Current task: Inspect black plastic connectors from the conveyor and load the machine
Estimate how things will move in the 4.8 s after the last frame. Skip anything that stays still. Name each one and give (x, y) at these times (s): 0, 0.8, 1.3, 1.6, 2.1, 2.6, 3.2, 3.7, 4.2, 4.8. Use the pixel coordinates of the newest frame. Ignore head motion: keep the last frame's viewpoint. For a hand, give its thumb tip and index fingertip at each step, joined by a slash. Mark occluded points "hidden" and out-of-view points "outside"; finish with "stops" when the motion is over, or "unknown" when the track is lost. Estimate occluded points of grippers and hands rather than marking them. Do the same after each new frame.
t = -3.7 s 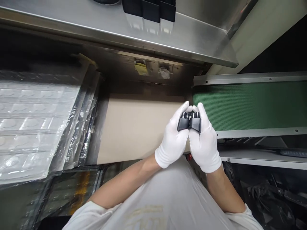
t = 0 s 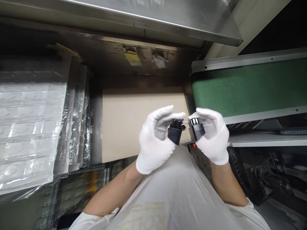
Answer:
black plastic connector: (175, 132) (169, 125) (165, 129) (167, 132) (167, 132) (169, 128) (166, 131) (163, 133) (159, 135) (170, 112)
black plastic connector: (197, 128) (197, 123) (185, 125) (187, 124) (197, 132) (183, 146) (185, 143) (189, 176) (195, 148) hidden
left hand: (188, 128)/(173, 110) (168, 113)/(175, 116) (177, 136)/(178, 124) (177, 138)/(180, 126) (173, 130)/(182, 124) (172, 127)/(181, 120) (177, 132)/(180, 123) (173, 132)/(178, 123) (174, 138)/(175, 123) (167, 116)/(167, 113)
right hand: (189, 130)/(196, 111) (195, 123)/(189, 115) (179, 127)/(178, 129) (177, 130)/(176, 116) (186, 139)/(181, 127) (184, 140)/(163, 135) (181, 138)/(169, 138) (181, 166)/(171, 173) (185, 151)/(177, 143) unknown

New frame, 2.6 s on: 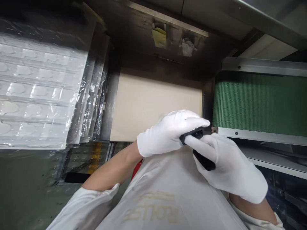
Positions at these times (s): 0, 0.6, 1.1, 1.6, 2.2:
black plastic connector: (192, 135) (191, 138) (187, 140) (186, 144) (184, 108)
black plastic connector: (204, 159) (211, 160) (213, 203) (224, 172) hidden
left hand: (196, 133)/(209, 130) (203, 143)/(210, 135) (201, 144)/(208, 135) (203, 154)/(208, 136) (180, 112)/(181, 108)
right hand: (203, 151)/(184, 141) (204, 150)/(195, 149) (201, 184)/(193, 193) (207, 167)/(205, 159) unknown

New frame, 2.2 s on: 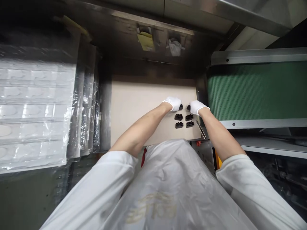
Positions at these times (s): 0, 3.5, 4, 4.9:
left hand: (177, 111)/(177, 107) (262, 188)/(261, 183) unknown

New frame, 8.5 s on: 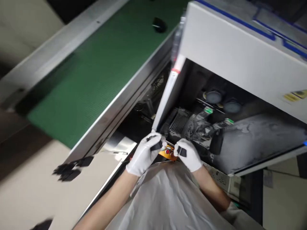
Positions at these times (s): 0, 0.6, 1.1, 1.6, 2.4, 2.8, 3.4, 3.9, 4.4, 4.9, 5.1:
black plastic connector: (155, 143) (214, 106) (212, 108) (212, 110) (212, 112) (211, 113) hidden hidden hidden hidden hidden
black plastic connector: (182, 151) (233, 120) (233, 120) (231, 121) (229, 122) (227, 122) hidden hidden hidden hidden hidden
left hand: (161, 137)/(160, 138) (226, 111)/(219, 111) (224, 114)/(217, 112) (222, 112)/(216, 111) (222, 107)/(216, 112) (221, 106)/(215, 112) (149, 174)/(148, 177) outside outside outside outside
right hand: (177, 144)/(180, 147) (226, 115)/(228, 117) (225, 117)/(227, 119) (219, 113)/(223, 119) (232, 116)/(223, 118) (231, 115)/(221, 119) (204, 144)/(207, 138) (160, 158)/(167, 143) (135, 185)/(136, 188) (135, 160)/(144, 150) (133, 153)/(139, 149)

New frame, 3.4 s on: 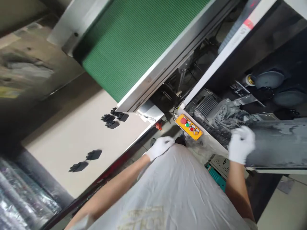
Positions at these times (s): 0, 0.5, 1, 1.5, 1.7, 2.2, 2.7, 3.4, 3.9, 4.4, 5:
black plastic connector: (79, 167) (79, 167) (77, 166) (53, 185) (56, 186) (104, 175) (112, 180) (133, 158) (141, 154) (137, 161) (131, 169)
orange air blow gun: (159, 126) (159, 126) (159, 126) (160, 126) (160, 124) (161, 123) (160, 124) (163, 156) (156, 153) (146, 158) (151, 152)
left hand: (176, 142)/(175, 144) (82, 178)/(83, 173) (85, 163)/(79, 165) (58, 183)/(71, 176) (61, 182)/(74, 176) (102, 173)/(108, 169) (108, 178)/(117, 173) (133, 156)/(136, 154) (139, 152)/(142, 153) (142, 165)/(138, 162) (134, 171)/(138, 171)
right hand: (237, 131)/(241, 126) (183, 132)/(191, 121) (157, 148)/(158, 151) (158, 128)/(166, 122) (156, 122)/(161, 120) (160, 122)/(162, 121) (159, 124)/(160, 122) (168, 155)/(171, 145) (164, 153)/(171, 150) (156, 156)/(162, 151) (160, 152)/(162, 147)

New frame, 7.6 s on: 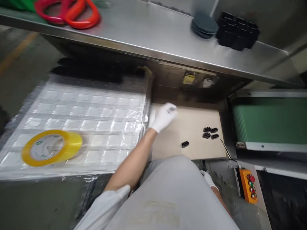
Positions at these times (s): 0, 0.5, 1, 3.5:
black plastic connector: (185, 144) (183, 144) (186, 165) hidden
left hand: (173, 113)/(173, 110) (185, 147)/(185, 140) (191, 169)/(185, 165) unknown

